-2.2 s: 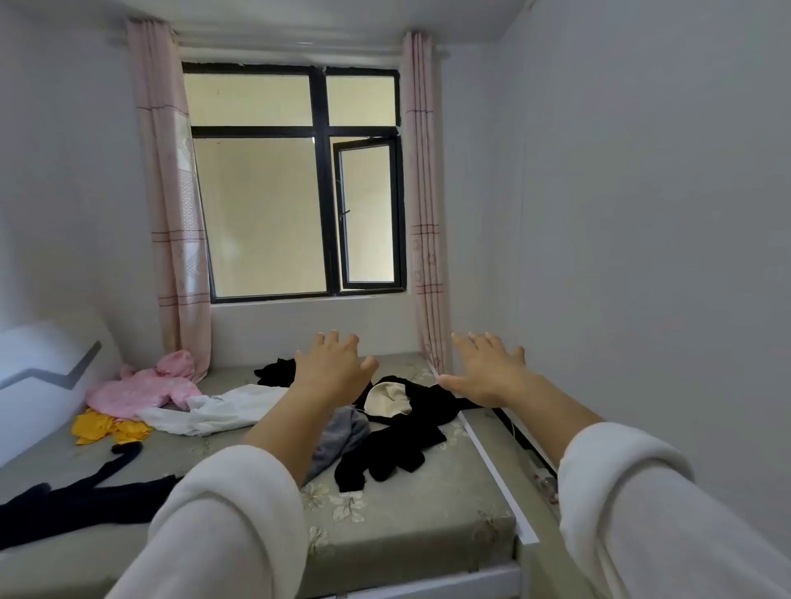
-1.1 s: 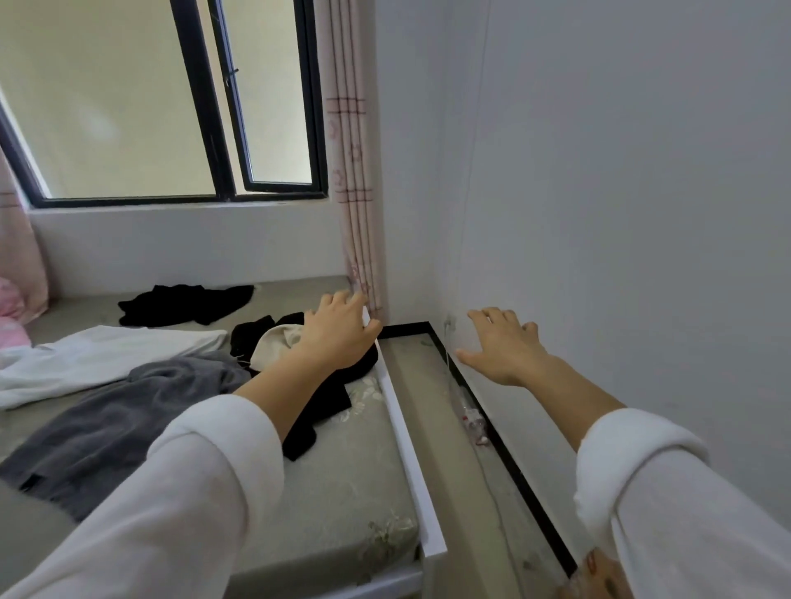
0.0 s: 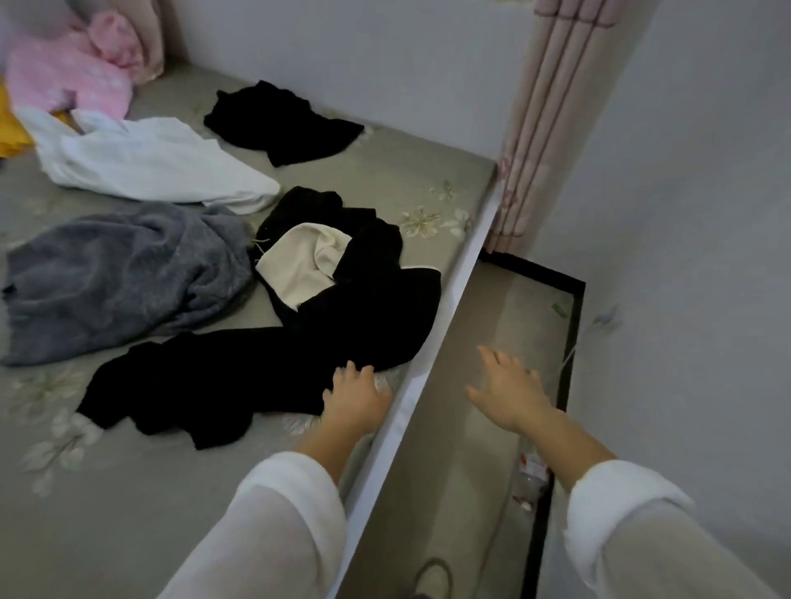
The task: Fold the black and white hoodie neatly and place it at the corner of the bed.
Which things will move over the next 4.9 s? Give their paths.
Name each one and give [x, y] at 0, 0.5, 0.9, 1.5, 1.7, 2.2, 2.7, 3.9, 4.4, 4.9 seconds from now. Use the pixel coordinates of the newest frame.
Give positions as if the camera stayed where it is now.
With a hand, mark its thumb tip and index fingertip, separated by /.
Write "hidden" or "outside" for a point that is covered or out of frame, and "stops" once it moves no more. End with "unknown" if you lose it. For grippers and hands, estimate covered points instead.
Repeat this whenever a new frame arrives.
black hoodie with cream hood: [346, 274] [346, 274] [342, 272] [367, 258] [382, 222] [386, 242] [379, 237] [389, 199] [368, 106] [315, 1]
left hand: [386, 383]/[366, 360] [334, 325]/[295, 301] [351, 302]/[347, 303] [392, 270]/[388, 269] [419, 222]/[418, 223] [379, 250]/[348, 234] [351, 220]/[353, 230] [319, 197]/[320, 195] [247, 37]/[263, 45] outside
right hand: [465, 381]/[481, 337] [405, 310]/[406, 280] [380, 268]/[364, 237] [422, 196]/[425, 190] [419, 127]/[418, 124] [427, 219]/[434, 214] [428, 199]/[434, 205] [430, 145]/[430, 153] outside outside

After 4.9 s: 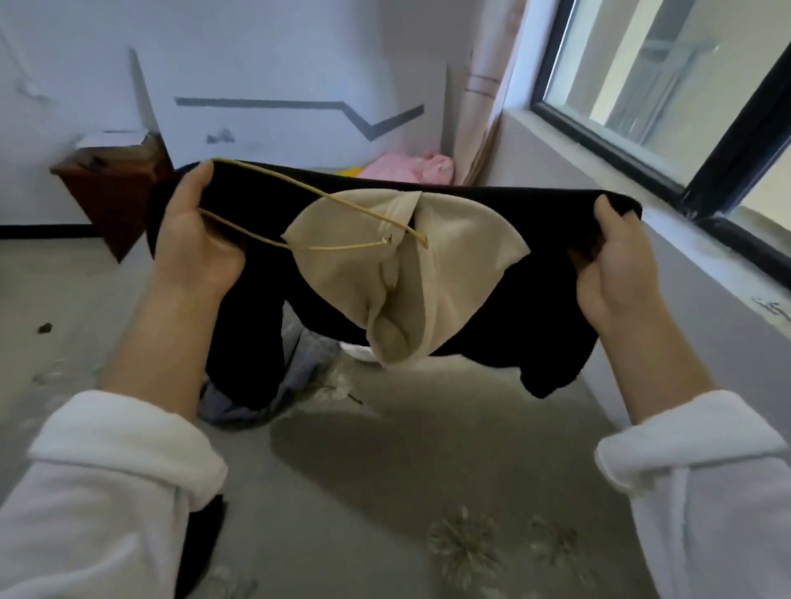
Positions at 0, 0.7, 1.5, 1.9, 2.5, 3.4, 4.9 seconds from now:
black hoodie with cream hood: [408, 272] [392, 458] [390, 448] [390, 453] [388, 441] [391, 487] [429, 469]
left hand: [220, 163]/[243, 157] [303, 567]/[312, 569] [339, 576]/[343, 588] outside [342, 515]/[353, 505] outside/[365, 579] [523, 557]/[513, 518]
right hand: [594, 199]/[584, 195] [505, 524]/[509, 521] [473, 547]/[466, 564] outside/[434, 590] [458, 496]/[454, 489] outside/[441, 568] [602, 464]/[590, 451]

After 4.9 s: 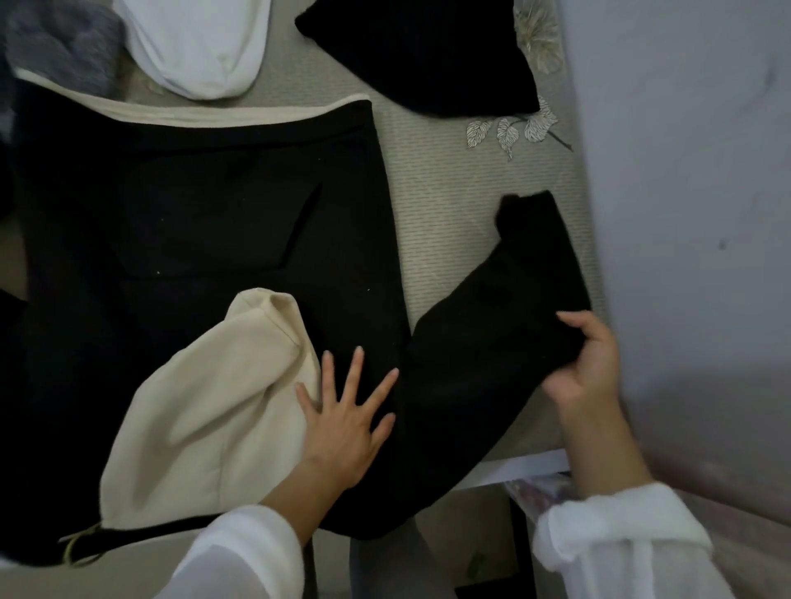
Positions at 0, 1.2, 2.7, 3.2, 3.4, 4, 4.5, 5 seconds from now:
black hoodie with cream hood: [229, 315] [210, 320] [127, 331] [76, 339] outside [201, 313] [224, 311] [219, 294]
left hand: [392, 413]/[390, 367] [235, 344]/[219, 298] outside outside outside [169, 437]/[192, 377] [186, 392]/[206, 356] [121, 233]/[122, 213]
right hand: [549, 313]/[538, 287] [296, 389]/[271, 313] [115, 417]/[96, 326] [76, 396]/[83, 334] [96, 316]/[119, 299] [154, 290]/[242, 257] [294, 257]/[356, 238] [257, 216]/[270, 195]

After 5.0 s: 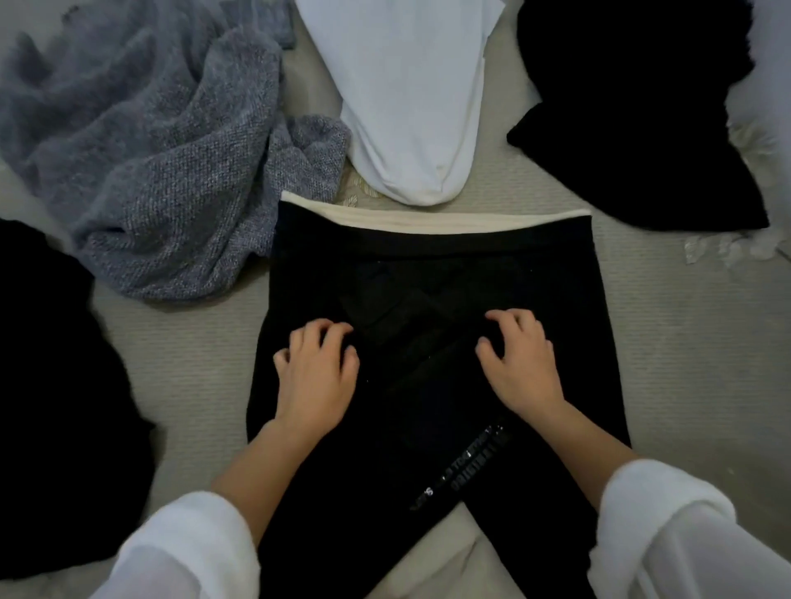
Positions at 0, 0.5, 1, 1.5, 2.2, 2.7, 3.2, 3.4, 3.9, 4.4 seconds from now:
black hoodie with cream hood: [433, 414] [433, 375] [427, 359] [425, 379] [425, 379] [425, 379] [443, 496] [448, 585] [444, 513] [419, 473]
left hand: [351, 346]/[347, 322] [294, 221]/[295, 211] [291, 175]/[282, 178] [374, 296]/[369, 260] [400, 564]/[398, 500] outside/[392, 578] outside outside [318, 525]/[327, 506] [297, 385]/[297, 372]
right hand: [481, 335]/[489, 310] [549, 230]/[556, 223] [575, 208]/[585, 212] [473, 293]/[488, 252] [503, 559]/[516, 506] outside/[504, 583] outside outside [619, 502]/[618, 477] [562, 382]/[549, 351]

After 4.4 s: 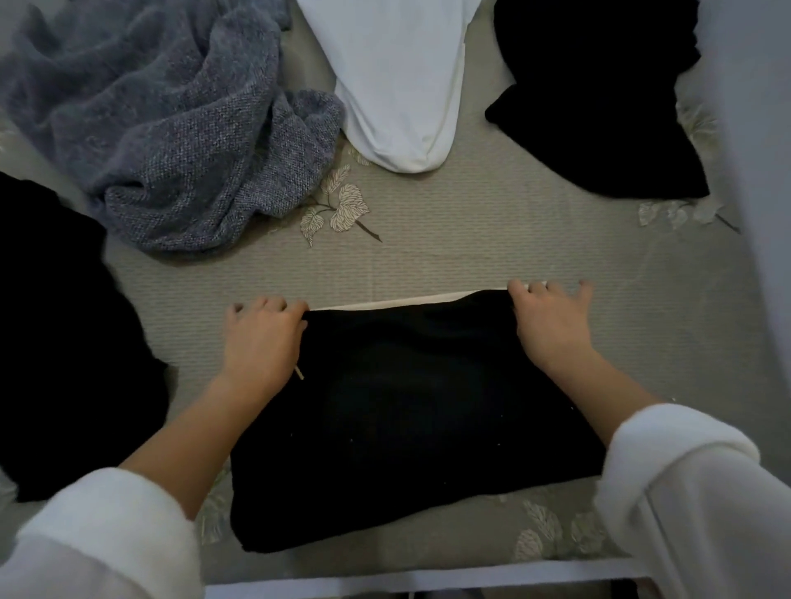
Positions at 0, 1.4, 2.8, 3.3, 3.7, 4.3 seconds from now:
black hoodie with cream hood: [408, 408] [421, 401] [750, 458] outside outside [730, 387]
left hand: [301, 318]/[300, 309] [483, 442]/[457, 392] [589, 328]/[599, 335] outside [764, 450]/[761, 387] [708, 506]/[737, 422]
right hand: [531, 317]/[520, 292] [521, 390]/[522, 350] outside outside outside [761, 484]/outside

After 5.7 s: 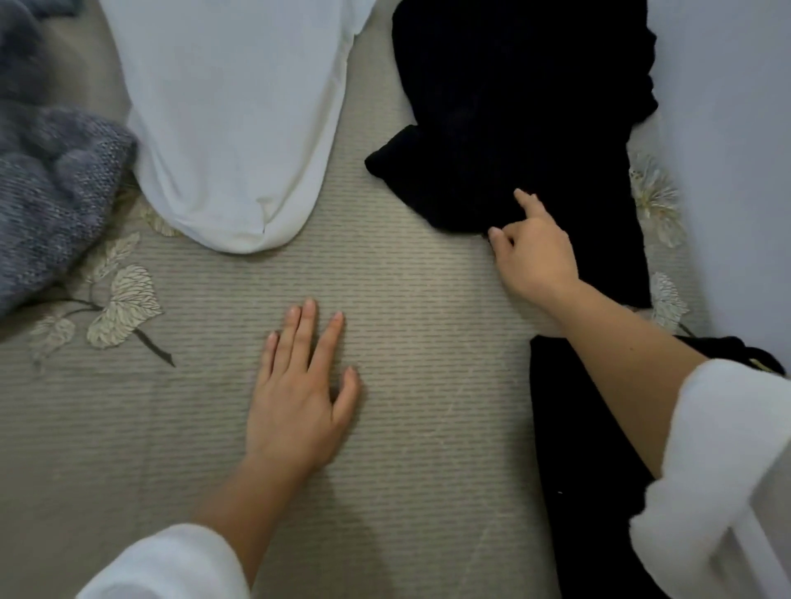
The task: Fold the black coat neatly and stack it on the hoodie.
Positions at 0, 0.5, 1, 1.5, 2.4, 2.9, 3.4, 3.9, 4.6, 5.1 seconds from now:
black coat: [525, 124] [436, 241] outside outside outside hidden hidden hidden hidden outside
left hand: [351, 368]/[335, 311] [217, 371]/[254, 352] outside outside/[83, 581] outside/[123, 573] unknown
right hand: [492, 229]/[495, 258] [344, 364]/[352, 356] outside outside/[454, 597] outside unknown

